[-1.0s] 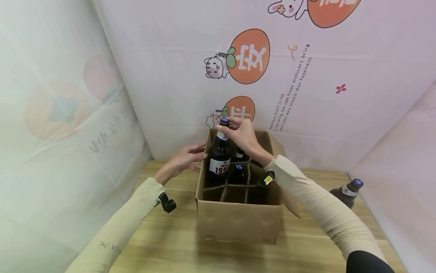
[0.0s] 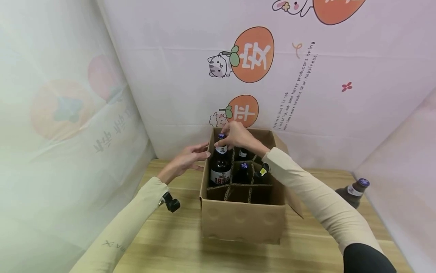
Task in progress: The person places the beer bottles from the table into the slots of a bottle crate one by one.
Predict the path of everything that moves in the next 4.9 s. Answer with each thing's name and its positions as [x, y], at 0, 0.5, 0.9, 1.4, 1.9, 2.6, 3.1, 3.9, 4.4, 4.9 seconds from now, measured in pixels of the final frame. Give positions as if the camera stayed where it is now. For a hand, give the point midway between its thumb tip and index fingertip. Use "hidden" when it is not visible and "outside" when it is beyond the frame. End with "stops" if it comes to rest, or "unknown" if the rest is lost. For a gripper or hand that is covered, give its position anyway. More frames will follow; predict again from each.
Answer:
brown beer bottle with blue cap: [221, 165] [221, 169] [220, 173] stops
brown beer bottle with blue cap: [351, 195] [351, 195] [351, 195] [351, 195] [351, 195] [351, 195] [351, 195] [351, 195] [343, 193] [336, 191]
right hand: [222, 141] [222, 154] [222, 165] [221, 172] [224, 166] [248, 146] [280, 144] [342, 176] unknown

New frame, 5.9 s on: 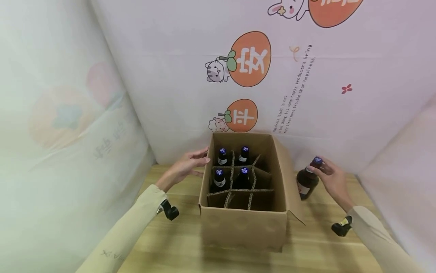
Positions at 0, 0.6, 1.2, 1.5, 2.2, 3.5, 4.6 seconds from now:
brown beer bottle with blue cap: [308, 180] [309, 179] [310, 174] [313, 170] [317, 159] [308, 134] [275, 154]
right hand: [319, 162] [322, 159] [329, 152] [334, 144] [336, 128] [343, 104] [295, 118]

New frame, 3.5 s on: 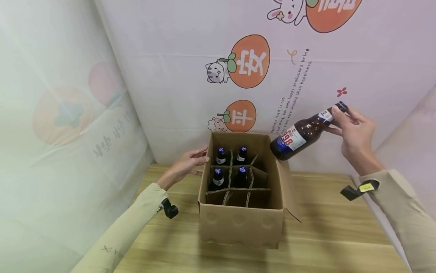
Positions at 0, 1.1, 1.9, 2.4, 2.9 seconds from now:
brown beer bottle with blue cap: [304, 133] [273, 152] [241, 179] [239, 185] [238, 191]
right hand: [338, 106] [292, 119] [250, 150] [244, 161] [242, 183]

